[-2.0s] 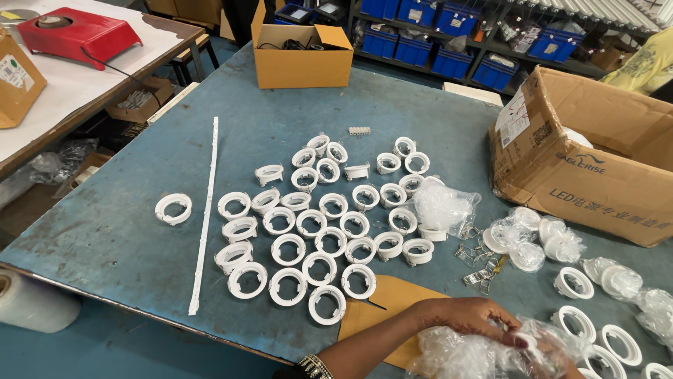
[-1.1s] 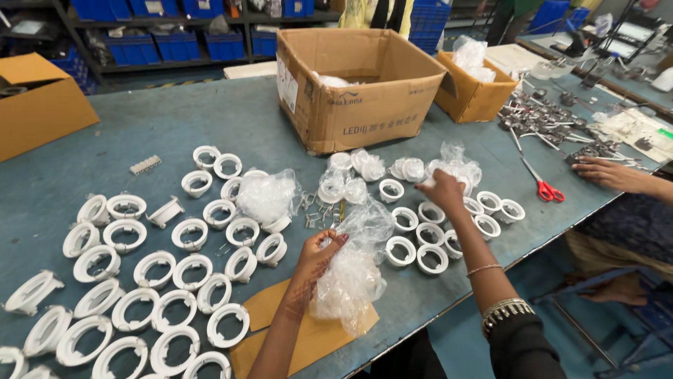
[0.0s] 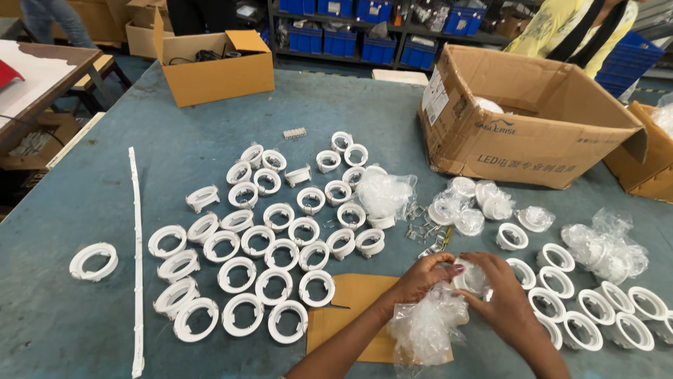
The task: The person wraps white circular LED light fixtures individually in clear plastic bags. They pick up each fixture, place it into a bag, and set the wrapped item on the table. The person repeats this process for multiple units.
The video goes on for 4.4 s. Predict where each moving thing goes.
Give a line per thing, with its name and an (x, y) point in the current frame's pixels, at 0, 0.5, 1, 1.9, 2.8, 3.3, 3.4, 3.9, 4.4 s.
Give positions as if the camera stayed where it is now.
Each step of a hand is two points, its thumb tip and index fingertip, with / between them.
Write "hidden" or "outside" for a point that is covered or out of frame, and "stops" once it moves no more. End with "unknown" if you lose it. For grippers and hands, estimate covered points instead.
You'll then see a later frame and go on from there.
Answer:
bunch of clear plastic bags: (426, 328) (426, 322) (427, 318) (426, 318) (417, 316) (423, 335) (422, 334) (420, 316) (428, 337)
white ring light fixture: (470, 277) (458, 268) (466, 279) (453, 267) (454, 259) (476, 291) (476, 293) (512, 306) (493, 309)
left hand: (458, 273)/(461, 267) (456, 278)/(456, 272) (464, 280)/(459, 281) (457, 277)/(461, 271) (446, 259)/(451, 258) (467, 286)/(474, 289) (464, 285)/(471, 291) (449, 261)/(453, 274) (465, 286)/(452, 296)
right hand: (461, 291)/(472, 253) (469, 289)/(473, 271) (519, 294)/(516, 290) (526, 303)/(538, 298) (480, 315)/(474, 309) (486, 322)/(479, 290) (480, 318)/(479, 290) (507, 313)/(511, 298) (498, 313)/(502, 300)

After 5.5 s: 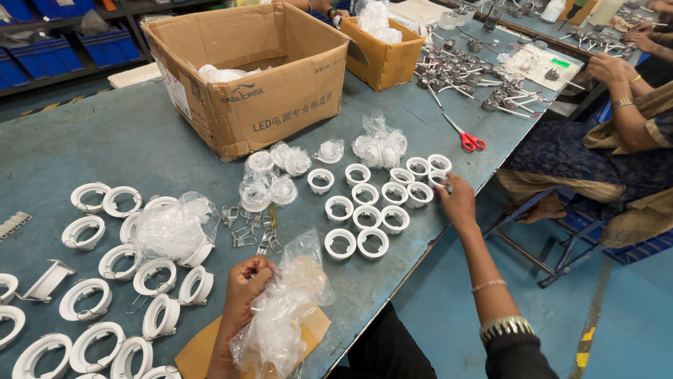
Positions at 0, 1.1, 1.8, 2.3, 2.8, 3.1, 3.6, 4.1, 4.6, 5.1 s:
white ring light fixture: (439, 179) (439, 164) stops
white ring light fixture: (390, 156) (390, 156) (397, 141) (286, 239) (272, 244) (274, 247) (275, 245) (276, 255) (282, 257) (274, 265)
left hand: (271, 272)/(260, 281) (284, 263)/(282, 265) (289, 264)/(289, 264) (293, 267)/(288, 245) (279, 258)/(276, 250) (285, 263)/(279, 261) (285, 261)/(279, 256) (283, 268)/(276, 261) (277, 267)/(275, 262) (277, 265)/(272, 271)
right hand: (437, 187)/(445, 180) (400, 163)/(401, 150) (403, 138)/(401, 140) (309, 238)/(303, 234) (291, 272)/(289, 243) (288, 274)/(288, 243) (292, 268)/(288, 238) (289, 272)/(285, 252) (306, 255)/(305, 251) (297, 268)/(297, 254)

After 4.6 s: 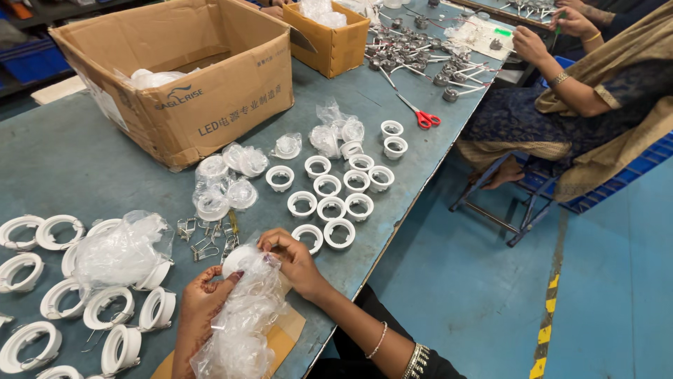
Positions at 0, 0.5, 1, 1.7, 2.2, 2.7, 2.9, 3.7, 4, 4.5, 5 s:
bunch of clear plastic bags: (242, 328) (241, 330) (240, 326) (260, 341) (259, 338) (260, 345) (263, 355) (258, 308) (252, 312) (254, 315) (261, 325)
white ring light fixture: (243, 264) (235, 274) (222, 262) (240, 284) (235, 286) (243, 290) (256, 299) (391, 176) (391, 160) (382, 158) (382, 158)
white ring light fixture: (352, 131) (352, 131) (352, 131) (352, 131) (352, 131) (352, 131) (352, 131) (352, 131) (352, 131) (349, 124) (307, 136)
left hand: (239, 276)/(237, 271) (238, 274)/(234, 281) (223, 265)/(221, 270) (247, 286)/(253, 279) (253, 281)/(254, 281) (264, 286)/(265, 278) (276, 297)/(277, 290) (226, 258)/(232, 270) (226, 260)/(223, 284) (240, 267)/(230, 284) (244, 262)/(241, 268)
right hand: (266, 259)/(265, 255) (258, 274)/(257, 259) (284, 259)/(267, 279) (300, 241)/(298, 239) (312, 260)/(312, 241) (315, 280)/(297, 274) (316, 281)/(301, 277) (412, 177)/(409, 176) (407, 166)/(404, 157) (347, 129)/(365, 131) (315, 154)/(326, 141)

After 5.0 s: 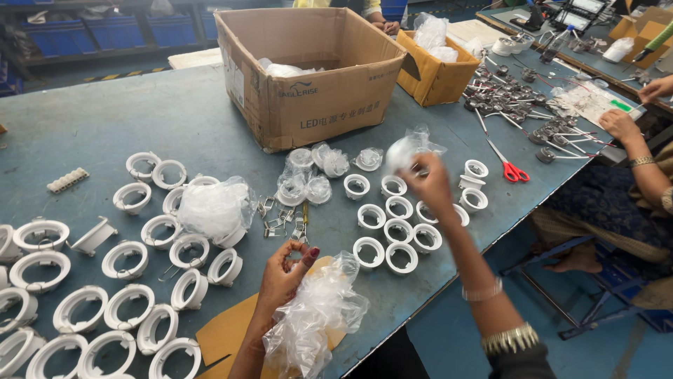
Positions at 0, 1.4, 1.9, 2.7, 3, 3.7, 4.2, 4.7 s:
bunch of clear plastic bags: (313, 316) (306, 329) (312, 326) (318, 334) (306, 306) (311, 307) (321, 328) (306, 326)
white ring light fixture: (401, 156) (320, 259) (325, 260) (338, 273) (398, 252) (475, 206) (468, 203) (468, 203)
left hand: (315, 253)/(308, 257) (319, 264)/(319, 258) (322, 263)/(320, 266) (317, 260)/(323, 270) (291, 249)/(299, 253) (301, 251)/(306, 261) (322, 276)/(324, 277) (297, 260)/(301, 263)
right hand: (399, 174)/(413, 164) (346, 279)/(344, 274) (357, 276)/(343, 282) (356, 277)/(344, 268) (404, 262)/(394, 255) (468, 216)/(473, 208) (335, 302)/(340, 234) (296, 344)/(301, 266)

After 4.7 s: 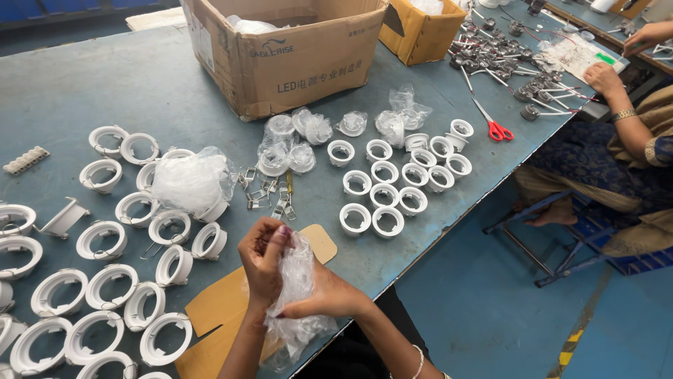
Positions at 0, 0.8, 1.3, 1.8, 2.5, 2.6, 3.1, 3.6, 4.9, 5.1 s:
bunch of clear plastic bags: (297, 295) (336, 245) (340, 247) (311, 270) (339, 263) (361, 249) (312, 265) (345, 243) (300, 208) (294, 193)
single clear plastic bag: hidden (304, 215) (272, 212) (252, 227) (267, 221) (276, 223) (291, 219) (327, 221) (312, 210) (298, 197)
left hand: (284, 230)/(288, 234) (297, 231)/(301, 224) (236, 211)/(247, 216) (209, 214)/(230, 226) (254, 211)/(249, 206) (266, 216)/(261, 208) (304, 230)/(305, 221) (317, 252)/(331, 241) (312, 236)/(312, 235) (290, 223)/(292, 226)
right hand: (288, 313)/(289, 237) (342, 234)/(342, 209) (340, 237)/(343, 212) (295, 299)/(308, 228) (326, 263)/(329, 237) (338, 255)/(338, 229) (303, 281)/(303, 267) (336, 233)/(323, 231) (309, 230)/(314, 204) (318, 225)/(309, 193)

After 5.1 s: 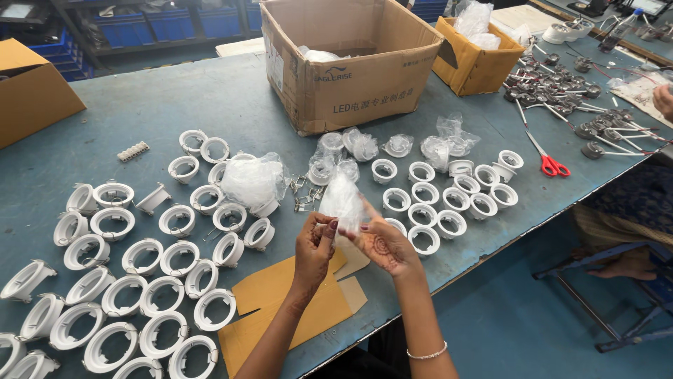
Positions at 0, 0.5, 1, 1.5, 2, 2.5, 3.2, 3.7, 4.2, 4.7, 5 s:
bunch of clear plastic bags: (342, 200) (337, 200) (359, 212) (326, 136) (297, 133) stops
single clear plastic bag: (345, 204) (342, 204) (361, 213) (330, 135) (299, 131) stops
white ring light fixture: (321, 171) (321, 171) (321, 171) (321, 171) (318, 165) (311, 214) (308, 224) (298, 221) (302, 221) (292, 219) (303, 221)
left hand: (336, 224)/(337, 227) (341, 229)/(341, 232) (349, 243)/(360, 243) (372, 307)/(374, 313) (361, 264)/(362, 269) (309, 214)/(306, 207) (311, 221)/(317, 217) (295, 206)/(305, 213) (288, 206)/(297, 219) (265, 206)/(290, 207) (279, 205)/(298, 210)
right hand: (360, 230)/(355, 203) (344, 237)/(356, 207) (369, 234)/(368, 229) (337, 134)/(334, 131) (317, 175)/(318, 167) (316, 233)/(318, 224) (354, 218)/(362, 221) (342, 219)/(347, 221) (331, 231)/(328, 236) (335, 230)/(326, 229) (347, 223)/(341, 214)

